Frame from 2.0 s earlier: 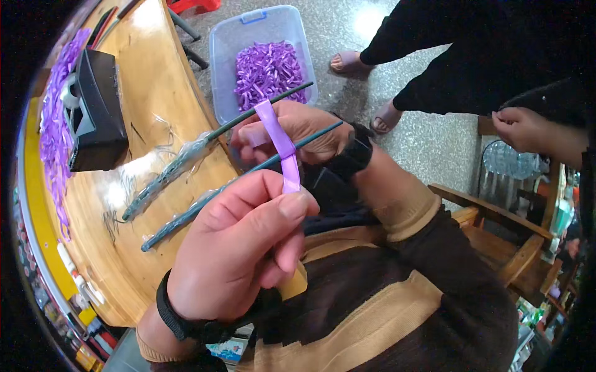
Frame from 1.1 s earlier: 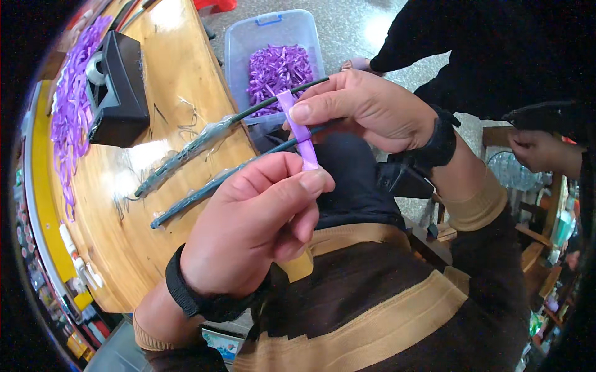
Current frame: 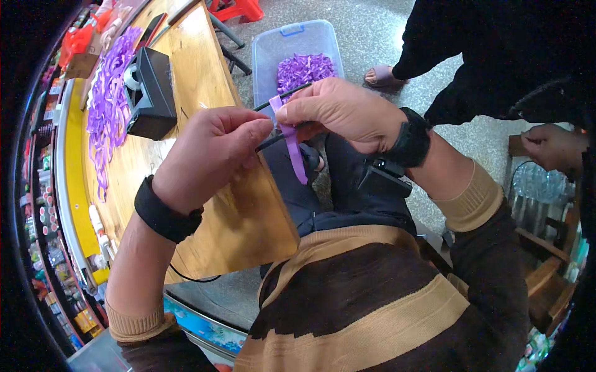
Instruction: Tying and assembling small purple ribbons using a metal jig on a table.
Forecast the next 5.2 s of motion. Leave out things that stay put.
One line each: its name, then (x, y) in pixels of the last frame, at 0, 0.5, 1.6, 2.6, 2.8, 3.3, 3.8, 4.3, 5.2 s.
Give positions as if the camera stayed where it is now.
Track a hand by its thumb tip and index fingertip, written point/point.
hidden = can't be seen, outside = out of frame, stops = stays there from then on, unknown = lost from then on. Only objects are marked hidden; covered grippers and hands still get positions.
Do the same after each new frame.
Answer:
left hand: (265, 123)/(269, 130) (268, 120)/(269, 137) (266, 124)/(261, 137) (268, 115)/(258, 136) (273, 109)/(262, 130) (301, 98)/(289, 102) (258, 129)/(269, 133) (262, 127)/(276, 121) (236, 138)/(248, 145)
right hand: (279, 111)/(276, 125) (280, 114)/(278, 125) (275, 112)/(276, 124) (278, 118)/(276, 127) (283, 125)/(280, 128) (288, 116)/(279, 121) (295, 109)/(281, 126) (291, 117)/(269, 132) (311, 88)/(296, 112)

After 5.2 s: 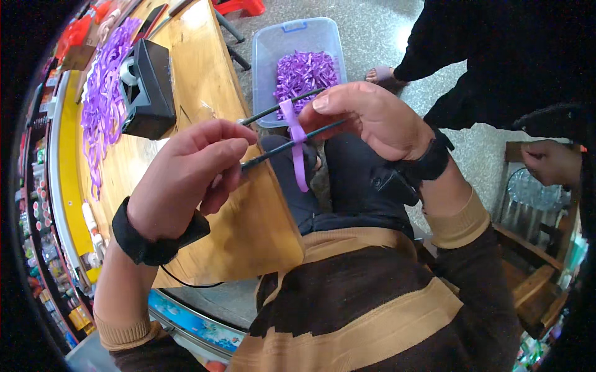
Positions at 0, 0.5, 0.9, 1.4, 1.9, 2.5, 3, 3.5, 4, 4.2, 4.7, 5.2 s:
folded purple ribbon: (297, 139) (295, 133) (296, 129) (293, 134) (314, 124) (392, 98) (346, 230) (293, 281) (286, 294) (284, 298) (281, 309) (269, 293)
left hand: (241, 144)/(252, 150) (221, 180)/(234, 179) (210, 184)/(223, 182) (221, 174)/(209, 131) (248, 158)/(238, 113) (236, 164)/(218, 112) (329, 285)/(337, 213) (276, 318)/(281, 248) (240, 303)/(266, 282) (241, 308)/(267, 298) (266, 326)/(265, 273) (263, 307)/(271, 297)
right hand: (322, 93)/(304, 116) (300, 110)/(282, 124) (301, 108)/(285, 125) (281, 91)/(275, 99) (292, 92)/(296, 103) (415, 49)/(390, 54) (405, 206)/(351, 132) (338, 277)/(297, 201) (318, 288)/(286, 224) (329, 276)/(290, 226) (281, 316)/(272, 251) (270, 323)/(254, 278)

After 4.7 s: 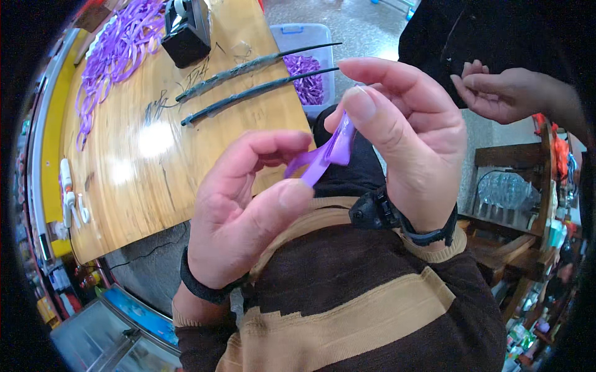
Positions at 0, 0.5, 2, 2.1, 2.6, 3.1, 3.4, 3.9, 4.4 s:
folded purple ribbon: (333, 147) (320, 133) (311, 121) (308, 121) (306, 118) (296, 129) (297, 134) (319, 105) (390, 39)
left hand: (307, 188)/(304, 139) (303, 168)/(309, 163) (284, 192)/(264, 145) (282, 189)/(264, 147) (270, 188)/(259, 148) (262, 186)/(265, 173) (266, 196)/(271, 188) (276, 174)/(267, 141) (277, 184)/(275, 163)
right hand: (361, 96)/(345, 67) (327, 154)/(309, 115) (350, 83)/(315, 88) (348, 84)/(313, 88) (331, 88)/(309, 91) (319, 97)/(298, 105) (320, 94)/(297, 102) (356, 67)/(326, 72) (423, 25)/(395, 23)

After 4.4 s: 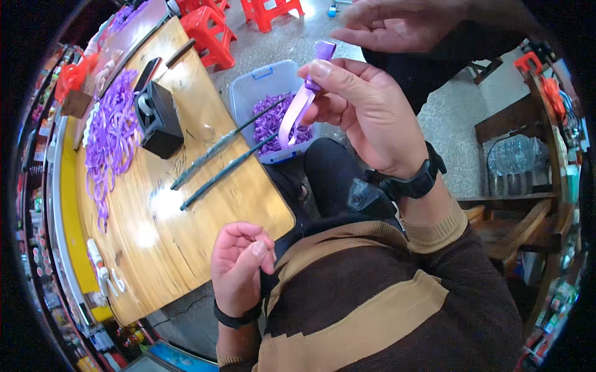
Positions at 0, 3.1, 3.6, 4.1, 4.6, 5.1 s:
purple ribbon loop: hidden hidden hidden hidden (58, 171) (54, 237)

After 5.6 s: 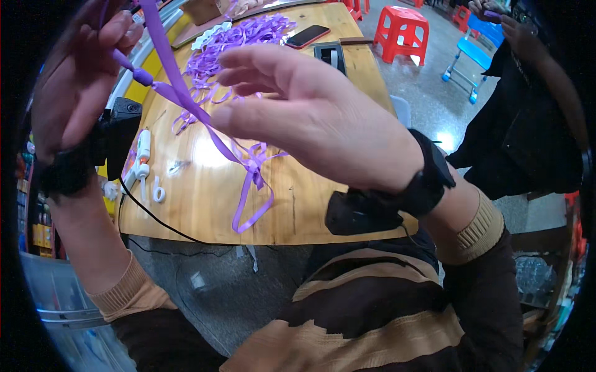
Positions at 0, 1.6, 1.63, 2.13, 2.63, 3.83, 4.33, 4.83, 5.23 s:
purple ribbon loop: (177, 88) (169, 48) (170, 47) (266, 144) (465, 257) (464, 226) (471, 216) (470, 169) (443, 149)
tangled purple ribbon loop: (253, 184) (268, 201) stops
right hand: (228, 117)/(229, 71) (245, 18)/(250, 17) (249, 16)/(253, 16) (482, 200)/(465, 185) (500, 243)/(455, 205) (477, 217)/(468, 208) (482, 205)/(468, 197) (474, 152)/(465, 141) (449, 143)/(437, 132)

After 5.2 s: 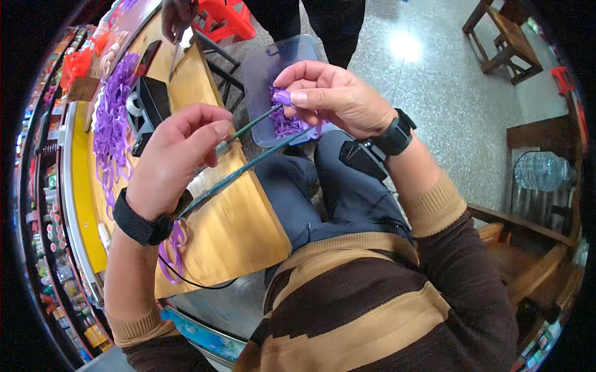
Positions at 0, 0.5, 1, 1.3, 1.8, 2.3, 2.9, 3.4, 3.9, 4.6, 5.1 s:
purple ribbon loop: (296, 107) (305, 103) (300, 101) (295, 108) (285, 117) (273, 126) (272, 132) (273, 131) stops
left hand: (226, 126)/(230, 124) (269, 93)/(273, 97) (282, 89)/(275, 103) (274, 96)/(265, 110) (270, 96)/(258, 110) (263, 107)/(253, 121) (260, 111)/(257, 119) stops
right hand: (294, 96)/(278, 86) (297, 91)/(283, 78) (297, 92)/(286, 84) (293, 94)/(282, 90) (283, 104)/(277, 95) (274, 121)/(264, 118) (270, 124)/(261, 126) (277, 133)/(265, 135) (283, 149)/(267, 145) (288, 148)/(277, 142) (292, 141)/(283, 134)

